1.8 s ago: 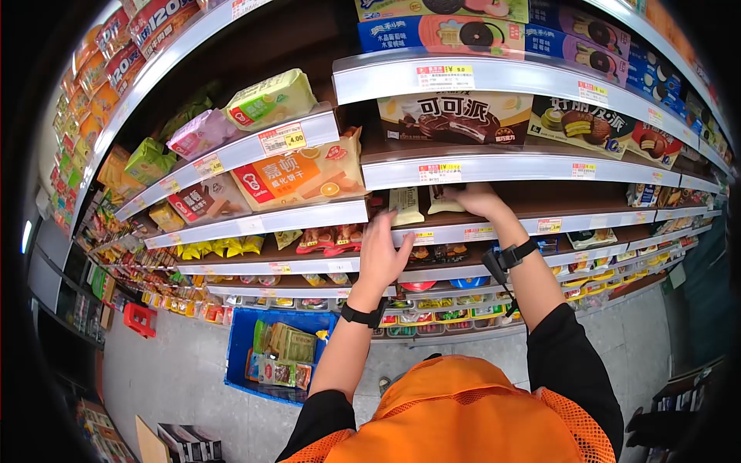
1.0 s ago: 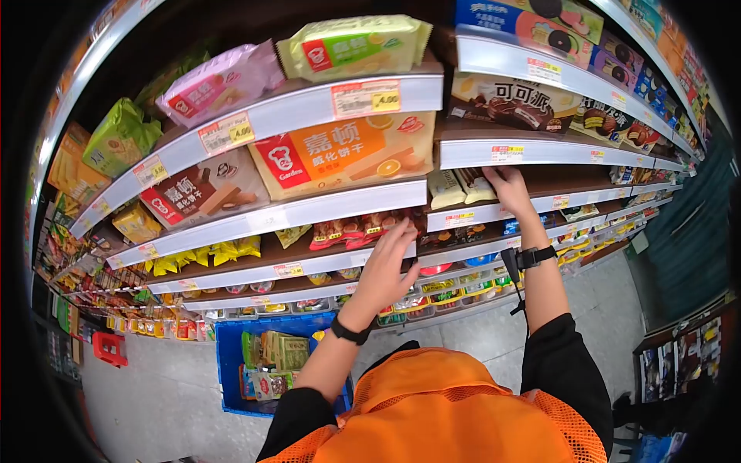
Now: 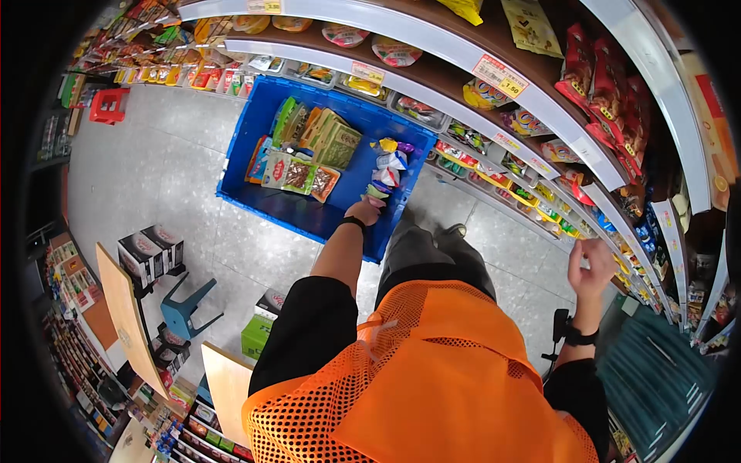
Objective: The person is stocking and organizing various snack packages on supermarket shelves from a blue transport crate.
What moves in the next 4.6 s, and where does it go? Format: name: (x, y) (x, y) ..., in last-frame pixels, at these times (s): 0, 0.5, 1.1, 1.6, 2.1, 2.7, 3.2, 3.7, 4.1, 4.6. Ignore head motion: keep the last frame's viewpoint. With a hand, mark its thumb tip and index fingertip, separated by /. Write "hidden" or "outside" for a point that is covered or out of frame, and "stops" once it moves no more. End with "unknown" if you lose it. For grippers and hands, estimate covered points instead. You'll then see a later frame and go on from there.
pink snack pack with dark picture: (373, 204) (372, 204) (404, 224) (613, 312) (686, 277) (680, 218) (682, 222) (689, 231) stops
left hand: (375, 208)/(368, 200) (370, 218)/(368, 213) (396, 231)/(386, 228) (634, 326)/(641, 316) (666, 304)/(669, 301) (625, 300)/(630, 291) (610, 286)/(614, 277) (368, 225)/(359, 207) (376, 210)/(380, 199) (375, 208)/(372, 197)
right hand: (580, 239)/(582, 245) (578, 255)/(579, 258) (519, 244)/(528, 236) (585, 311)/(614, 273) (693, 288)/(695, 271) (697, 207)/(694, 199) (698, 218)/(700, 207) (635, 244)/(639, 243) (578, 257)/(585, 250) (556, 255)/(563, 246)

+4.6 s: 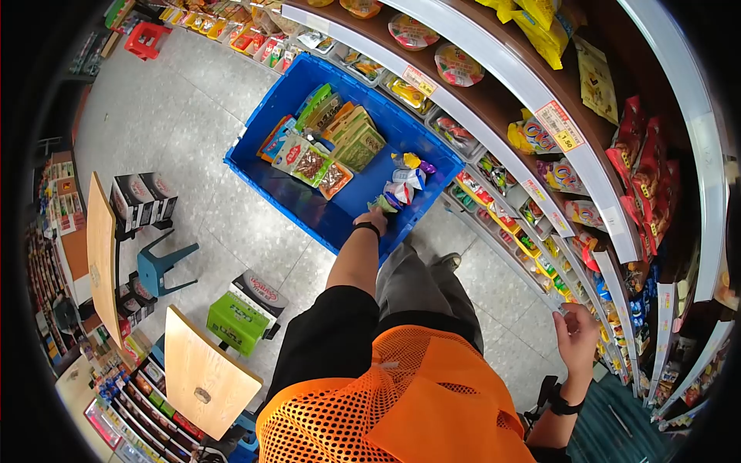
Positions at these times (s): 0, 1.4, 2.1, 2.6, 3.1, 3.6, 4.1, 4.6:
pink snack pack with red picture: hidden (546, 347) (675, 357) (679, 323) (679, 329) (678, 321) hidden hidden
left hand: (379, 220)/(379, 208) (516, 348)/(519, 349) (659, 355)/(679, 344) (659, 348)/(682, 336) (664, 343)/(682, 336) (647, 368)/(672, 360) (391, 237)/(380, 227) (390, 209)/(392, 189)
right hand: (557, 313)/(565, 306) (579, 367)/(621, 333) (666, 371)/(674, 365) (689, 325)/(691, 321) (682, 338)/(682, 331) (679, 336)/(683, 328) (601, 309)/(602, 316) (541, 311)/(543, 315)

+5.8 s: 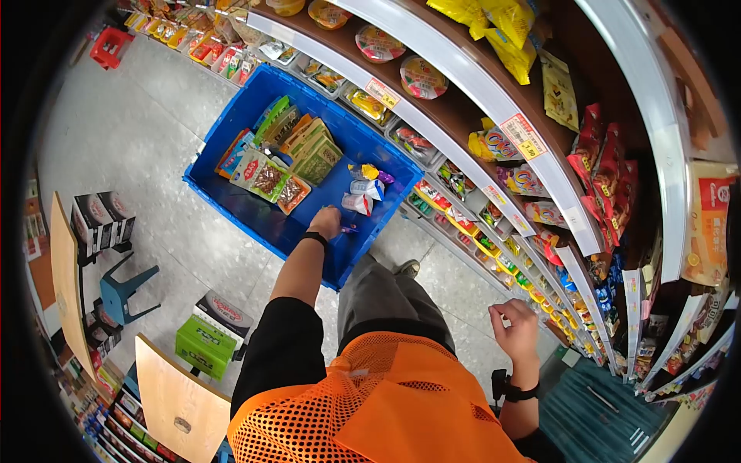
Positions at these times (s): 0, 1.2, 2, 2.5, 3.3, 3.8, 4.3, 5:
pink snack pack with red picture: hidden (650, 309) (650, 309) (650, 309) (650, 309) (647, 303) (645, 300) (644, 290)
light green snack pack: hidden (596, 360) (654, 358) (653, 347) (659, 357) (659, 357) (659, 357) (654, 342)
blue chocolate biscuit pack: (346, 228) (567, 340) (639, 337) (641, 322) (644, 335) stops
left hand: (339, 224)/(338, 221) (521, 397)/(547, 394) (634, 357)/(649, 354) (639, 342)/(651, 334) (657, 316)/(661, 306) (651, 314)/(656, 300) (658, 304)/(665, 289) (653, 292)/(659, 271)
right hand: (494, 307)/(497, 310) (560, 374)/(556, 349) (650, 338)/(648, 331) (651, 322)/(656, 319) (652, 345)/(659, 338) (649, 320)/(652, 308) (649, 324)/(656, 310) (651, 326)/(651, 325)

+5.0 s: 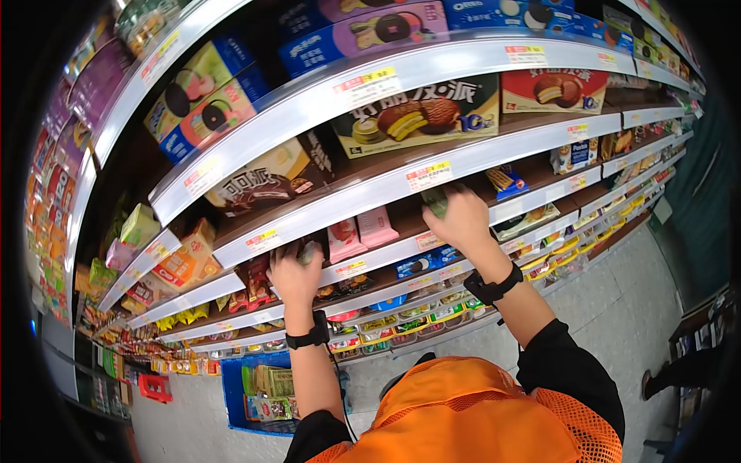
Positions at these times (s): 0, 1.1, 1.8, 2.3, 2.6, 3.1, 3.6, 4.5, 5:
red and white biscuit pack: hidden hidden (294, 387) (308, 387) (295, 391) (227, 398) (287, 386) (302, 391) (278, 380)
blue and white milk biscuit pack: hidden hidden (301, 376) (301, 376) (301, 376) (301, 376) (301, 376) (316, 392) (249, 385)
left hand: (315, 248)/(297, 241) (345, 396)/(338, 388) (295, 394)/(289, 385) (300, 384)/(301, 384) (291, 389)/(292, 390) (223, 406)/(220, 405) (289, 380)/(283, 375) (301, 390)/(302, 392) (216, 388)/(223, 383)
right hand: (422, 207)/(441, 193) (445, 255)/(450, 262) (338, 396)/(341, 378) (340, 397)/(345, 382) (331, 391)/(333, 376) (249, 402)/(228, 384) (296, 386)/(291, 372) (312, 395)/(308, 380) (296, 392)/(295, 374)

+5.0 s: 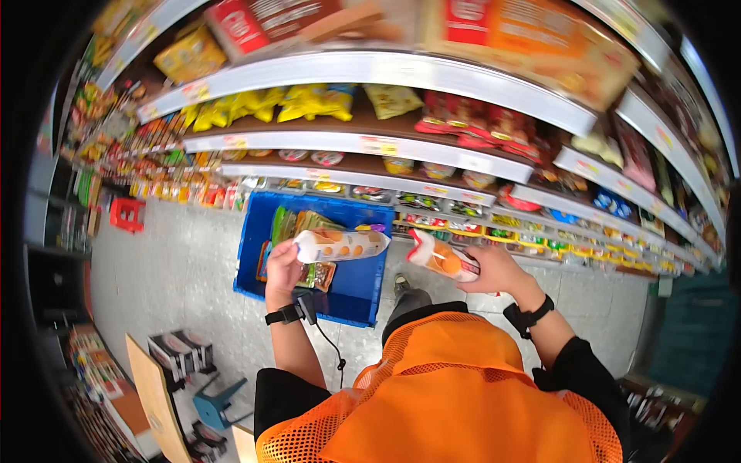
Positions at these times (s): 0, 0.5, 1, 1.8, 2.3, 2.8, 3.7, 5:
red and white biscuit pack: (443, 257) (577, 338) (608, 388) (706, 298) hidden hidden hidden (731, 234)
blue and white milk biscuit pack: (340, 244) (482, 277) (517, 297) (585, 280) (675, 286) (698, 272) (723, 258) (724, 216)
left hand: (292, 242)/(305, 234) (492, 275)/(490, 279) (528, 298)/(521, 291) (601, 277)/(594, 273) (690, 274)/(689, 273) (714, 269)/(710, 262) unknown
right hand: (466, 281)/(470, 255) (571, 359)/(580, 344) (597, 398)/(598, 396) (701, 305)/(711, 297) unknown

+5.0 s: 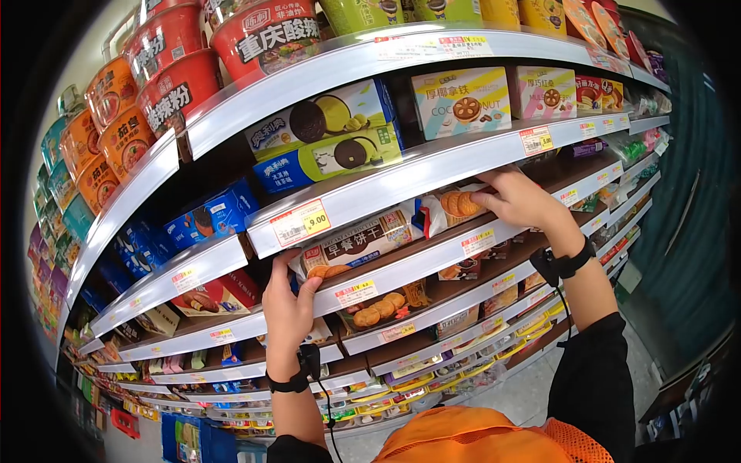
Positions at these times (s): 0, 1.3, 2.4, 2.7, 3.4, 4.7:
red and white biscuit pack: (465, 205) (446, 214) (468, 205) (462, 204) stops
blue and white milk biscuit pack: (357, 243) (347, 244) (353, 246) (351, 245) (363, 243) (383, 235)
left hand: (316, 274)/(296, 250) (312, 275)/(291, 248) (313, 282)/(286, 242) (312, 270)/(288, 245) (314, 249)/(300, 239) (358, 226)/(338, 208)
right hand: (478, 196)/(472, 175) (466, 220)/(457, 194) (491, 209)/(482, 174) (491, 212)/(486, 176) (472, 180)/(473, 172) (445, 165)/(444, 154)

